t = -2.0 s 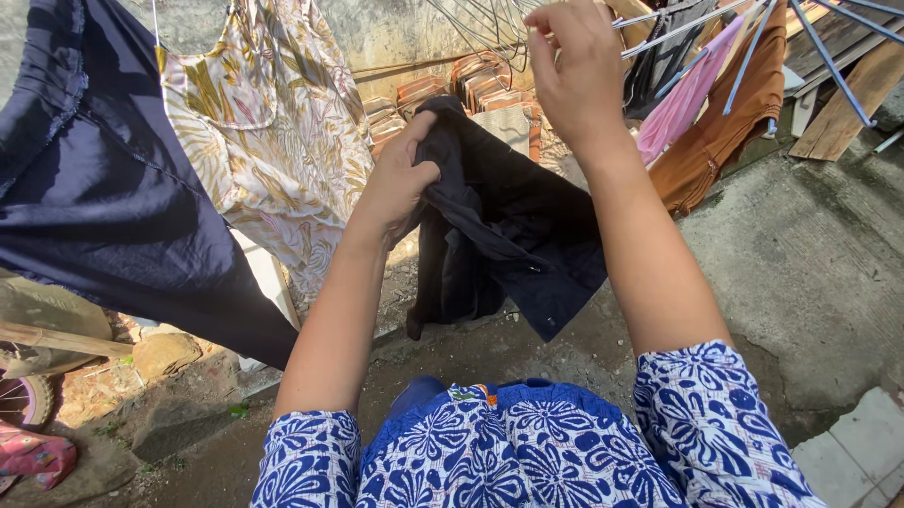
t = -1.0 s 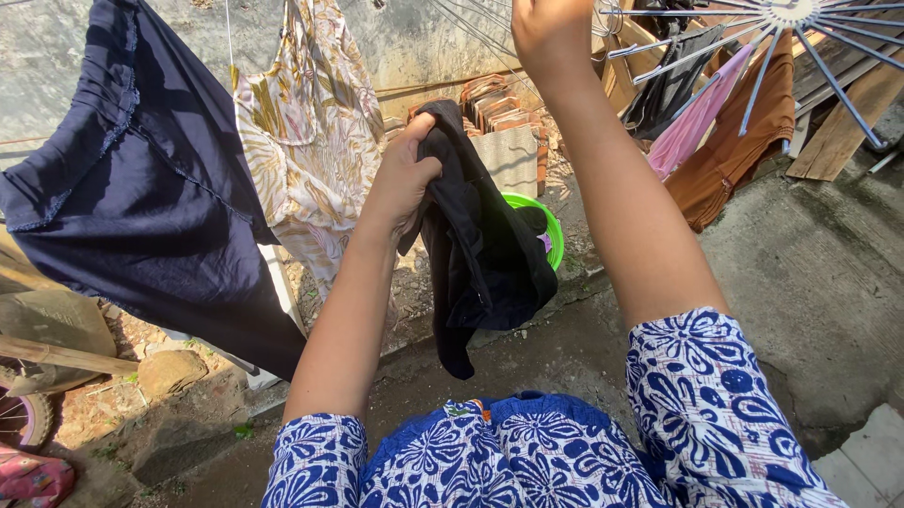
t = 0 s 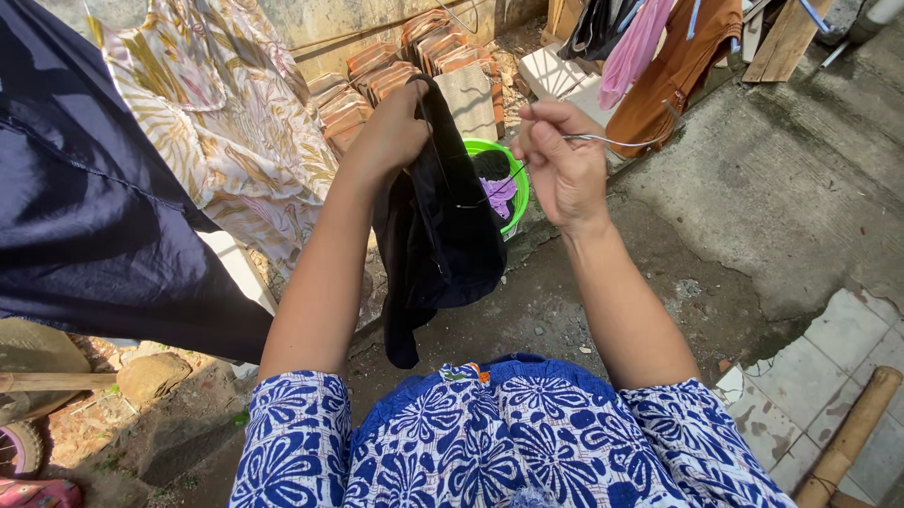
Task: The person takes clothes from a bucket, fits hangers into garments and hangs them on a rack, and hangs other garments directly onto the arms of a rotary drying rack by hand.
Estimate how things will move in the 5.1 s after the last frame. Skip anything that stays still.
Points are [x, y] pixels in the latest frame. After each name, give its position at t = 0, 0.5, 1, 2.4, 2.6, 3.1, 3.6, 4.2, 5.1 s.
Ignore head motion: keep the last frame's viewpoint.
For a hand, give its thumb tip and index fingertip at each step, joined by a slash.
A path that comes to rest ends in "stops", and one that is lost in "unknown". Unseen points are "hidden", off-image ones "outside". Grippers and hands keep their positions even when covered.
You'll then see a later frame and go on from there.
black button-up shirt: [438, 226] [478, 209] [480, 204] [493, 191] [484, 196] [494, 191] [484, 190] [487, 197] [496, 214]
wire hanger: [544, 152] [486, 121] [501, 151] [492, 142] [479, 155] [488, 135] [492, 150] [474, 150] [469, 180]
left hand: [415, 132]/[427, 107] [418, 137]/[455, 81] [362, 121]/[413, 97] [429, 127]/[441, 102] [420, 133]/[432, 109] [421, 135]/[426, 110] [414, 149]/[425, 122] [404, 148]/[422, 116] [424, 186]/[433, 163]
right hand: [546, 125]/[539, 109] [537, 146]/[526, 138] [546, 155]/[534, 153] [590, 147]/[576, 146] [564, 179]/[552, 178] [544, 166]/[563, 128] [629, 89]/[632, 62] [567, 136]/[559, 130] [557, 130]/[555, 130]

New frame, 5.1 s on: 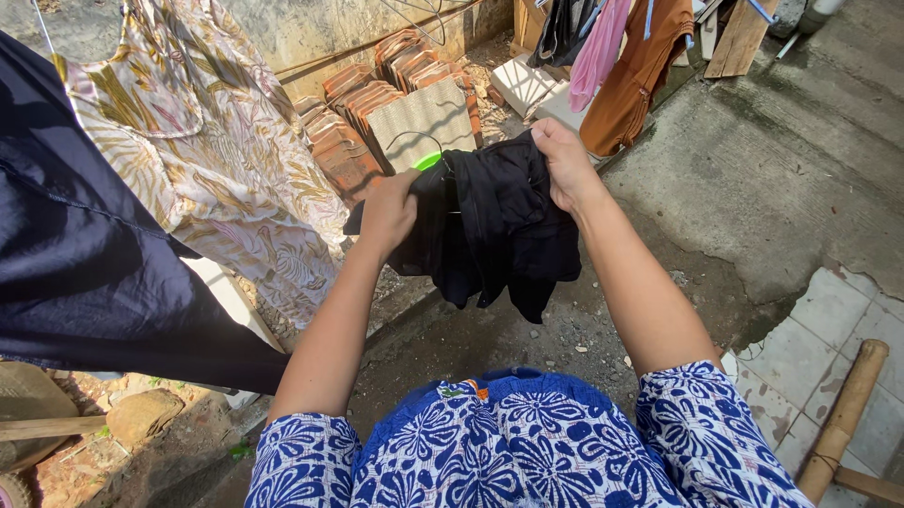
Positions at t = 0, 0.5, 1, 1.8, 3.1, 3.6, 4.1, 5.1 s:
black button-up shirt: [480, 219] [477, 229] [435, 175] [325, 68] [318, 57] [327, 56] [357, 41] [315, 40]
wire hanger: [452, 188] [451, 184] [401, 109] hidden hidden hidden hidden hidden
left hand: [409, 196]/[416, 173] [407, 183]/[417, 175] [352, 98]/[351, 71] [288, 45]/[259, 10] [330, 32]/[313, 5] [339, 58]/[325, 17] [377, 59]/[356, 51] [363, 80]/[347, 54]
right hand: [532, 135]/[530, 135] [530, 166]/[535, 164] [482, 130]/[482, 123] outside [338, 9]/[346, 10] [366, 39]/[367, 35] [411, 3]/outside outside

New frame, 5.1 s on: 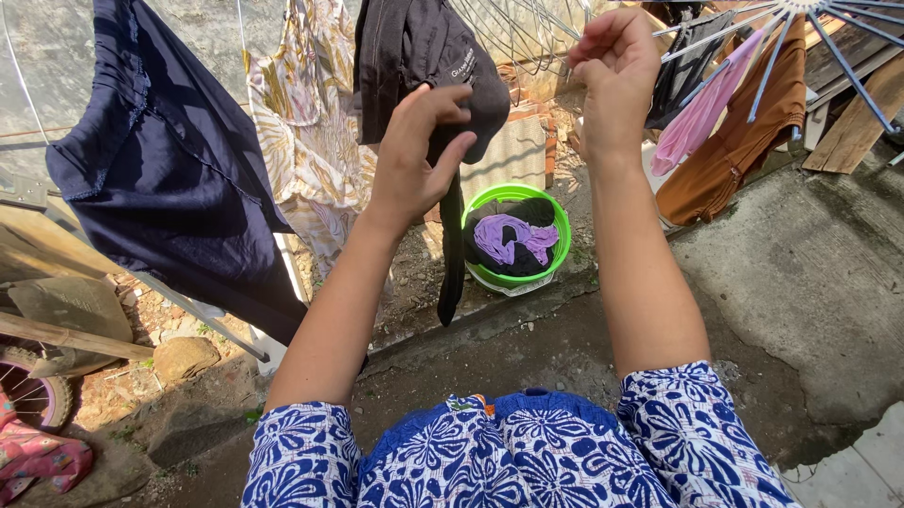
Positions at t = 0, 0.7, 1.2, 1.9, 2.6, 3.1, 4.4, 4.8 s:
black button-up shirt: [424, 85] [461, 116] [490, 120] [455, 108] [375, 109] [379, 111] [445, 144] [445, 144]
left hand: [459, 127]/[451, 102] [403, 52]/[390, 53] [403, 39]/outside [390, 58]/[396, 8] [250, 73]/[212, 28] [261, 70]/[232, 29] [564, 197]/[556, 166] [530, 253]/[519, 230]
right hand: [572, 63]/[583, 34] [537, 40]/[521, 14] unknown

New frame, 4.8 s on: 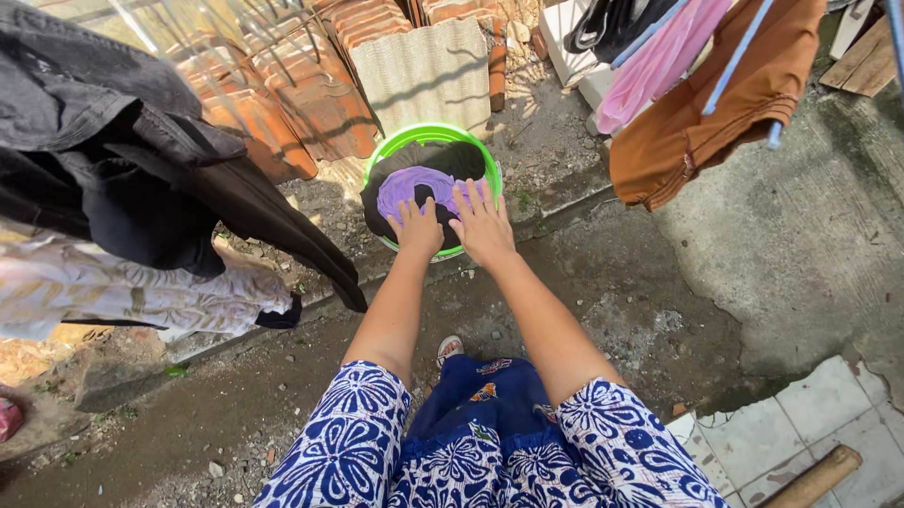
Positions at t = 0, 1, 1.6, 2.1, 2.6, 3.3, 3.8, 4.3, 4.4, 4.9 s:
purple underwear: [407, 188] [423, 186] [456, 161] [500, 163] [562, 176] [581, 111] [471, 7] outside outside [610, 9]
left hand: [439, 230]/[428, 198] [428, 177]/[428, 170] [441, 135]/[431, 103] [483, 176]/[494, 152] [548, 140]/[553, 119] [563, 38]/[539, 8] outside outside outside outside
right hand: [452, 223]/[457, 188] [445, 198]/[449, 168] [467, 154]/[468, 152] [551, 105]/[510, 113] [585, 133]/[578, 128] [625, 29]/outside outside outside outside outside

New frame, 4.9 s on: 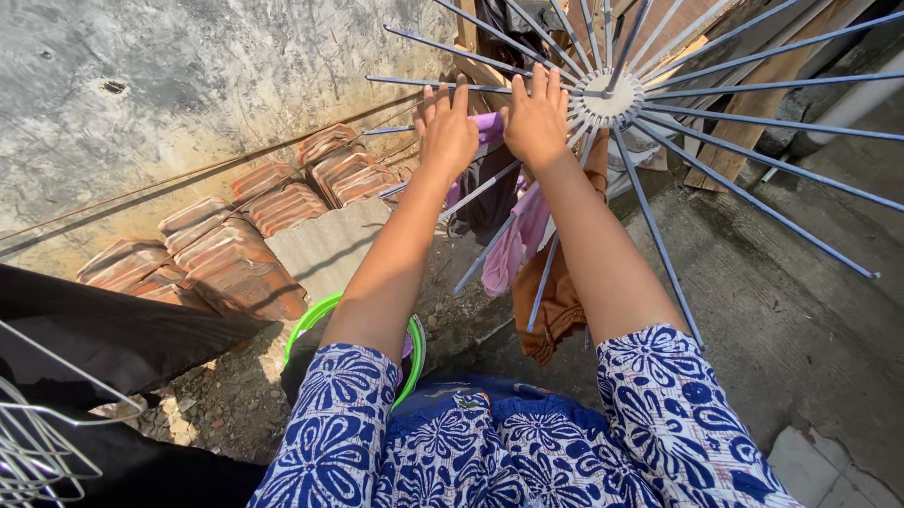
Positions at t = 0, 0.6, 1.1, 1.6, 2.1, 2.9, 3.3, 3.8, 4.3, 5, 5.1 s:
purple dotted underwear: [407, 343] [407, 343] [407, 343] [407, 343] [382, 369] [408, 334] [476, 357] [493, 374] [577, 406] [610, 343] [614, 318]
left hand: [471, 122]/[458, 80] [458, 230]/[448, 190] [346, 376]/[336, 359] [372, 388]/[371, 372] [370, 363]/[374, 359] [369, 308]/[384, 293] [446, 350]/[442, 364] [487, 376]/[490, 371] [601, 406]/[610, 397] [645, 275]/[666, 246] [637, 247]/[657, 222]
right hand: [506, 111]/[520, 77] [460, 226]/[460, 176] [359, 377]/[348, 346] [382, 377]/[381, 353] [395, 359]/[393, 341] [444, 328]/[433, 334] [493, 339]/[477, 331] [539, 366]/[527, 361] [617, 426]/[615, 400] [695, 362]/[680, 330] [685, 333]/[668, 304]

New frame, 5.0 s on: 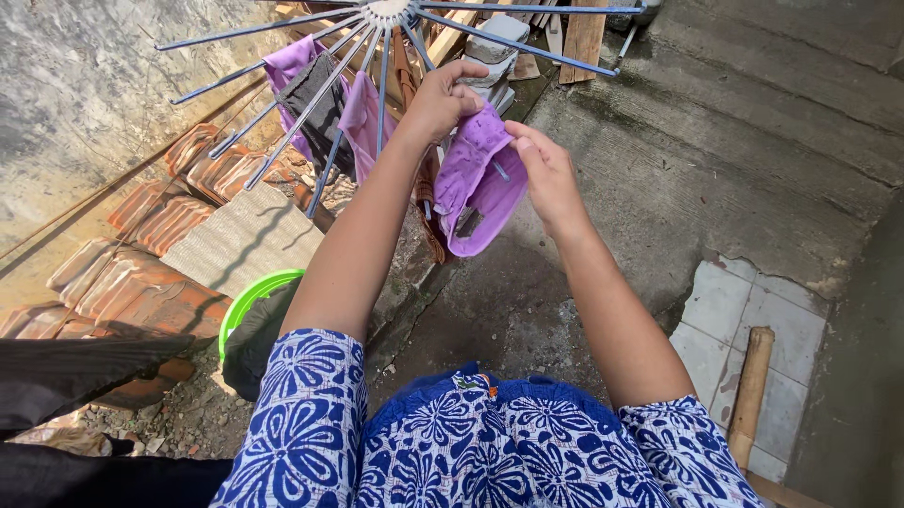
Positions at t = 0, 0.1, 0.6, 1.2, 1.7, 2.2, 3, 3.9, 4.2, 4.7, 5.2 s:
purple dotted underwear: [477, 181] [475, 160] [452, 137] stops
small black garment: [257, 346] [257, 346] [257, 346] [257, 346] [257, 346] [190, 345] [196, 335] [263, 333] [185, 329] [143, 360] [138, 304]
left hand: [478, 104]/[485, 72] [468, 88]/[475, 59] [423, 93]/[423, 52] [278, 279]/[248, 251] [285, 384]/[275, 369] [275, 364]/[269, 356] [243, 302]/[251, 308] [277, 235]/[288, 223] [222, 253]/[221, 218] [89, 286]/[72, 273] [60, 271]/[43, 270]
right hand: [521, 138]/[505, 123] [506, 120]/[492, 108] [461, 116]/[476, 76] [300, 278]/[274, 245] [296, 343]/[279, 319] [300, 332]/[291, 315] [300, 273]/[279, 246] [378, 252]/[354, 237] [344, 261]/[341, 266] [310, 236]/[303, 241] [259, 224]/[236, 202]

